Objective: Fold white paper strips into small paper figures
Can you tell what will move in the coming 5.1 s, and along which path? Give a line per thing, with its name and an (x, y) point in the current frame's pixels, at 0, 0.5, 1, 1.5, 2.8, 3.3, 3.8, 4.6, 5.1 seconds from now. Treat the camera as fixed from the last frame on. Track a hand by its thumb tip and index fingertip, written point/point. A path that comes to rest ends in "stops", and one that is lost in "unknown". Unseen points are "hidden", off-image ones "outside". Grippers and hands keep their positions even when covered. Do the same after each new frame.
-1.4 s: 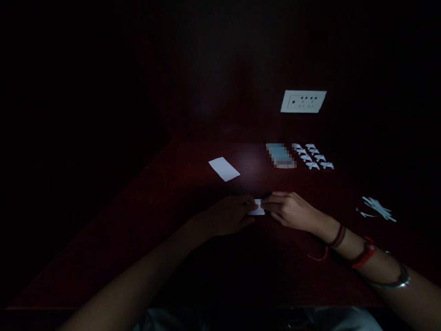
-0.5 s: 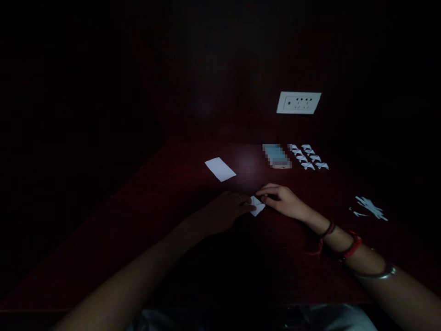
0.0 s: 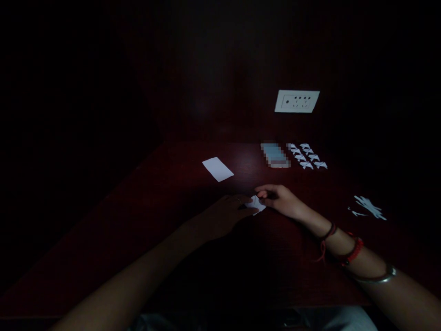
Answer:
right hand: (262, 203)/(254, 191) (262, 203)/(254, 190) (263, 202)/(256, 189) (262, 202)/(255, 189) (270, 206)/(261, 207) (270, 209)/(261, 210) (273, 206)/(257, 205) (275, 207)/(262, 208) (269, 212)/(259, 206)

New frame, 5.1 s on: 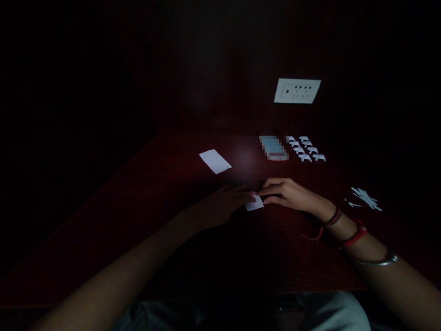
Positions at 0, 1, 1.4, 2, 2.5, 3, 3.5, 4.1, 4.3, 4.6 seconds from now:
left hand: (229, 207)/(256, 200) (230, 210)/(257, 202) (233, 211)/(258, 201) (235, 209)/(256, 202) (231, 207)/(254, 201) (231, 206)/(255, 202) (233, 206)/(252, 202) (234, 208)/(250, 205) (238, 211)/(255, 203) (238, 212)/(255, 203)
right hand: (267, 203)/(257, 197) (262, 196)/(262, 199) (261, 195)/(263, 198) (265, 202)/(256, 203) (266, 205)/(253, 203) (270, 204)/(263, 205) (267, 203)/(255, 200) (264, 203)/(259, 206) (262, 201)/(253, 195) (261, 193)/(252, 185)

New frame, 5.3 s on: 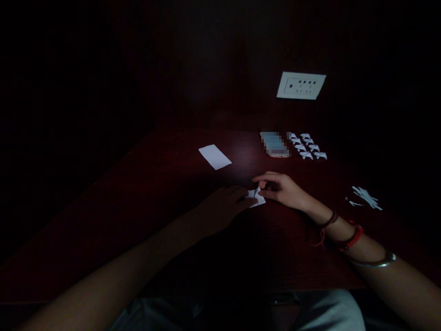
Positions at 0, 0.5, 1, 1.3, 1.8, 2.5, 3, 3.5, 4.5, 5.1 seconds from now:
left hand: (239, 210)/(257, 202) (240, 211)/(258, 204) (237, 209)/(255, 199) (237, 209)/(256, 197) (241, 211)/(259, 203) (242, 209)/(260, 201) (244, 210)/(263, 201) (241, 208)/(262, 202) (241, 207)/(261, 204) (239, 197)/(256, 191)
right hand: (261, 193)/(252, 183) (264, 196)/(253, 188) (267, 197)/(262, 198) (268, 196)/(263, 199) (271, 196)/(265, 202) (273, 197)/(266, 203) (272, 200)/(260, 199) (274, 198)/(262, 195) (273, 199)/(262, 196) (266, 201)/(260, 201)

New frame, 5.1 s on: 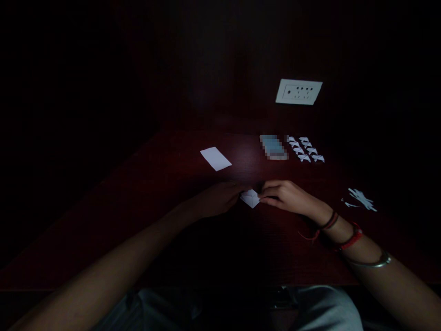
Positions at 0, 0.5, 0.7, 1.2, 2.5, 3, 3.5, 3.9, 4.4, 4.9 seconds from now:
left hand: (238, 196)/(254, 191) (246, 206)/(255, 202) (249, 205)/(256, 201) (235, 208)/(259, 204) (231, 204)/(259, 204) (232, 208)/(257, 204) (231, 211)/(255, 206) (232, 211)/(255, 206) (235, 210)/(256, 203) (230, 209)/(257, 206)

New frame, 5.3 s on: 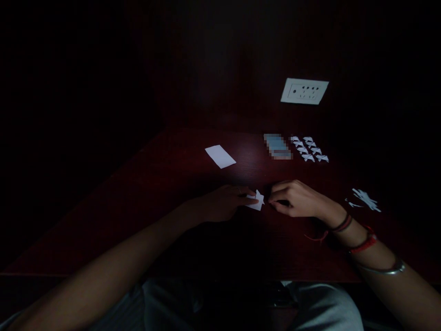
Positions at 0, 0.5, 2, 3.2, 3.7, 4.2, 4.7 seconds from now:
small folded white paper: (256, 200) (257, 195) (256, 191) stops
left hand: (235, 205)/(259, 201) (242, 200)/(256, 196) (252, 207)/(257, 195) stops
right hand: (275, 203)/(268, 206) (272, 203)/(261, 200) (265, 192)/(262, 195) (265, 190)/(264, 193) (271, 194)/(260, 194) (274, 196)/(264, 198) (266, 194)/(263, 194)

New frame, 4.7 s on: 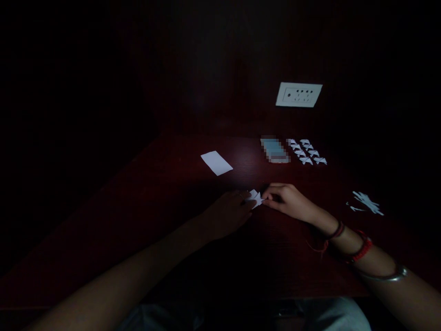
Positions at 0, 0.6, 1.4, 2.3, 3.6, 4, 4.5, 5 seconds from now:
left hand: (252, 214)/(258, 203) (252, 214)/(258, 204) (250, 211)/(259, 203) (250, 212)/(259, 202) (249, 205)/(247, 196) (249, 208)/(249, 195) (246, 199)/(252, 199) (232, 208)/(252, 210)
right hand: (266, 202)/(263, 203) (264, 202)/(260, 202) (267, 208)/(260, 211) (269, 208)/(258, 208) (261, 205)/(258, 198) (260, 208)/(260, 199) (265, 207)/(256, 204) (267, 210)/(256, 208)

